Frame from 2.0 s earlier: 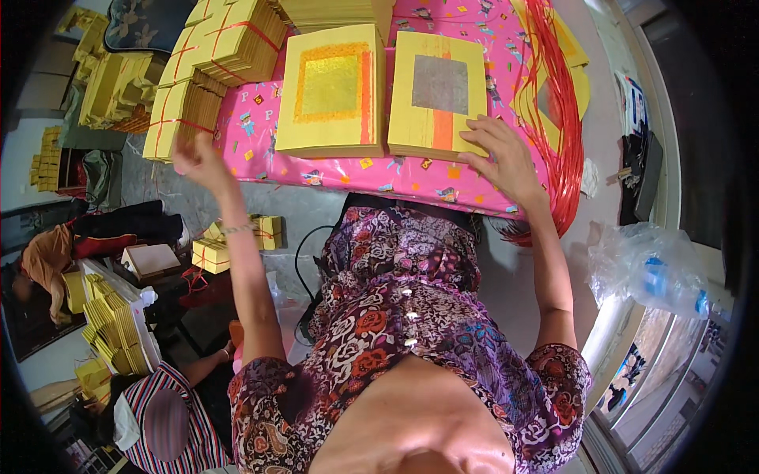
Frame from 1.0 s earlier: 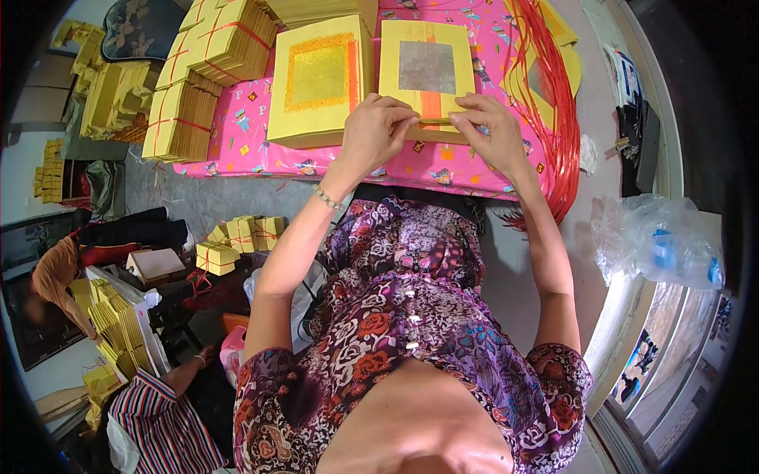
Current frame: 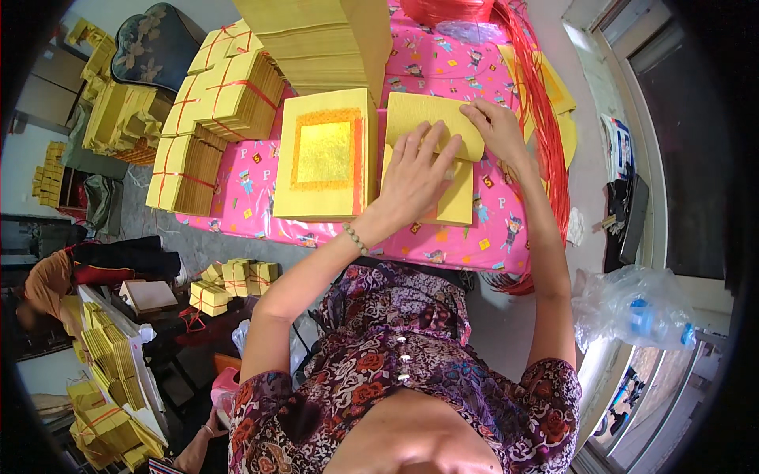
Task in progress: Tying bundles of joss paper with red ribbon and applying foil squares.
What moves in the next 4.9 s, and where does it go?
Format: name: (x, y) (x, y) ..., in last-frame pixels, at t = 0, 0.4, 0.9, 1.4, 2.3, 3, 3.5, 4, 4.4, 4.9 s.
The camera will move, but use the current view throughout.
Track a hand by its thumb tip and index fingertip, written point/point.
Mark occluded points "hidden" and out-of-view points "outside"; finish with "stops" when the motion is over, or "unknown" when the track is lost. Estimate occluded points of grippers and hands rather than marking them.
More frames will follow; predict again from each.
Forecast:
left hand: (446, 180)/(462, 136) (458, 176)/(454, 124) (460, 173)/(454, 126) (459, 173)/(454, 126) (454, 178)/(445, 136) (455, 180)/(445, 138) (451, 185)/(442, 140) (438, 185)/(426, 144) (431, 181)/(421, 139) (413, 138)/(412, 121)
right hand: (463, 109)/(472, 115) (453, 97)/(468, 100) (426, 99)/(426, 97) (427, 103)/(424, 96) (427, 102)/(425, 97) (433, 96)/(431, 83) (452, 183)/(452, 146) (447, 186)/(446, 150) (443, 178)/(439, 148) (448, 144)/(447, 131)

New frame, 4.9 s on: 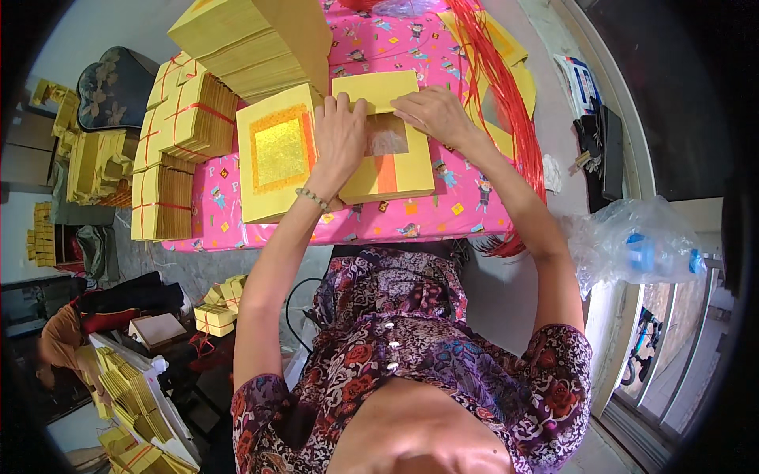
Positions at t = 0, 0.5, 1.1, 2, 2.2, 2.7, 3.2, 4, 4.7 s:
yellow joss paper sheets with silver foil: (376, 94) (436, 115) (474, 147) stops
yellow joss paper sheets with silver foil: hidden (378, 134) (378, 134) (376, 134) (376, 134) (376, 134) (376, 133) (373, 102) (377, 100)
left hand: (365, 120)/(361, 104) (414, 143)/(420, 125) (378, 195)/(381, 172) (377, 193)/(379, 181) (376, 192)/(378, 183) (377, 190)/(378, 184) (381, 193)/(379, 182) (407, 162)/(398, 122) (417, 146)/(399, 104)
right hand: (401, 119)/(398, 105) (469, 117)/(469, 99) (501, 162)/(506, 137) (418, 189)/(417, 174) (417, 189)/(419, 175) (416, 189)/(418, 176) (417, 181)/(421, 176) (400, 86)/(405, 83) (387, 75)/(388, 71)

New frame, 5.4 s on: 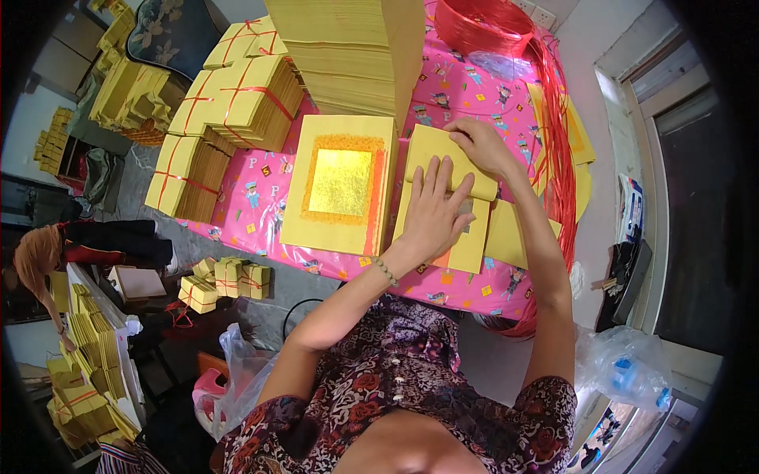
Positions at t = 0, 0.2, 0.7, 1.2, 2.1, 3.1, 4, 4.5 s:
yellow joss paper sheets with silver foil: (452, 162) (452, 163) (453, 163) (454, 163) (456, 167) (466, 173) (518, 228) (519, 233)
left hand: (471, 216)/(473, 174) (471, 217)/(472, 175) (471, 221)/(461, 179) (461, 224)/(459, 180) (444, 217)/(444, 180) (432, 166)/(410, 136) (459, 242)/(476, 221) (454, 248)/(473, 228)
right hand: (453, 134)/(450, 128) (452, 135)/(450, 129) (452, 136)/(451, 130) (470, 221)/(473, 189) (454, 225)/(460, 188) (496, 196)/(506, 174) (544, 236)/(552, 223) (540, 241)/(555, 225)

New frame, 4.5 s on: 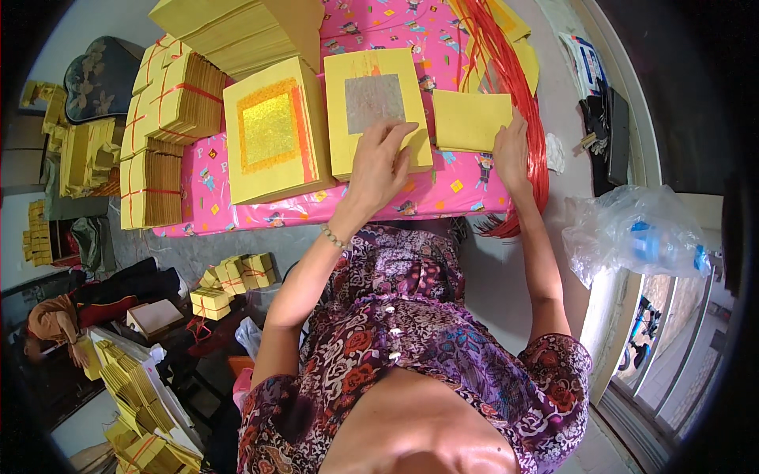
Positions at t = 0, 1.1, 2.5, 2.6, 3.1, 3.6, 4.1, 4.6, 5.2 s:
yellow joss paper sheets with silver foil: (377, 110) (377, 110) (358, 106) (359, 104) (354, 89) (361, 66) stops
left hand: (403, 154)/(412, 126) (379, 173)/(380, 145) (381, 165)/(377, 163) (381, 163)/(377, 162) (381, 151)/(381, 134) (410, 128)/(395, 80) (414, 118)/(396, 78) (416, 119)/(395, 78) (418, 126)/(397, 87)
right hand: (504, 127)/(514, 107) (467, 137)/(466, 115) (417, 156)/(420, 154) (417, 156)/(421, 154) (415, 140)/(411, 128) (398, 53)/(398, 49) (380, 52)/(380, 47) (374, 55)/(372, 53) (374, 55)/(368, 52)

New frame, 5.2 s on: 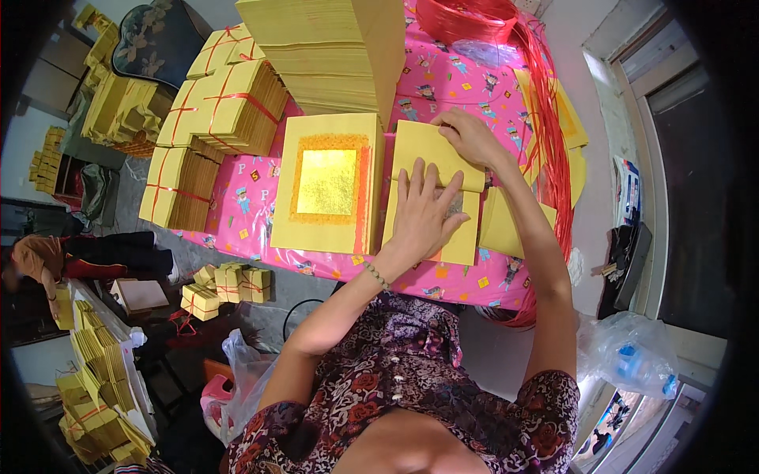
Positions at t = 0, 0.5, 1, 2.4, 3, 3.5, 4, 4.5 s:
yellow joss paper sheets with silver foil: (440, 155) (438, 156) (440, 157) (440, 158) (454, 163) (527, 222) (517, 222) (517, 226)
left hand: (466, 217)/(459, 174) (464, 222)/(442, 177) (459, 224)/(441, 176) (435, 198)/(419, 160) (421, 159)/(396, 123) (501, 226)/(492, 165) (490, 229)/(494, 183) (456, 252)/(464, 228)
right hand: (442, 129)/(437, 123) (441, 131)/(437, 126) (466, 191)/(463, 167) (460, 190)/(459, 167) (483, 190)/(490, 170) (544, 225)/(553, 210) stops

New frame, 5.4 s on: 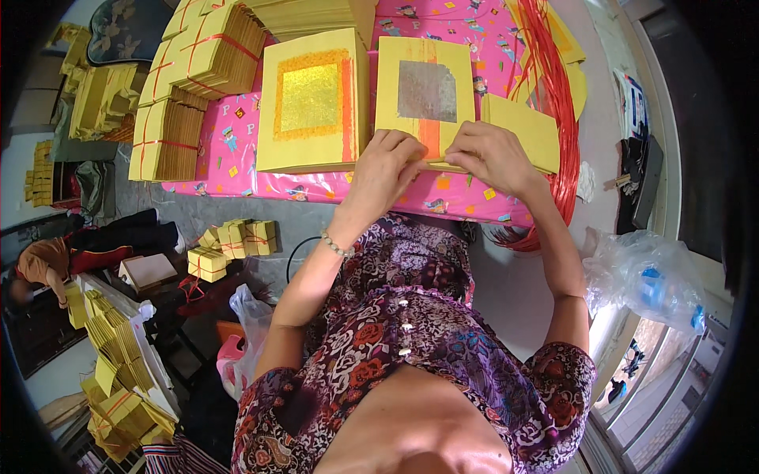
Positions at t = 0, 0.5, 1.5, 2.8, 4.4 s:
yellow joss paper sheets with silver foil: (426, 96) (425, 97) (422, 75) (424, 52) (421, 43)
left hand: (419, 166)/(421, 150) (419, 162)/(419, 152) (425, 146)/(426, 129) (452, 121)/(445, 76) (453, 131)/(435, 83)
right hand: (454, 159)/(458, 154) (453, 154)/(459, 151) (455, 135)/(459, 127) (426, 43)/(423, 40) (449, 93)/(453, 90)

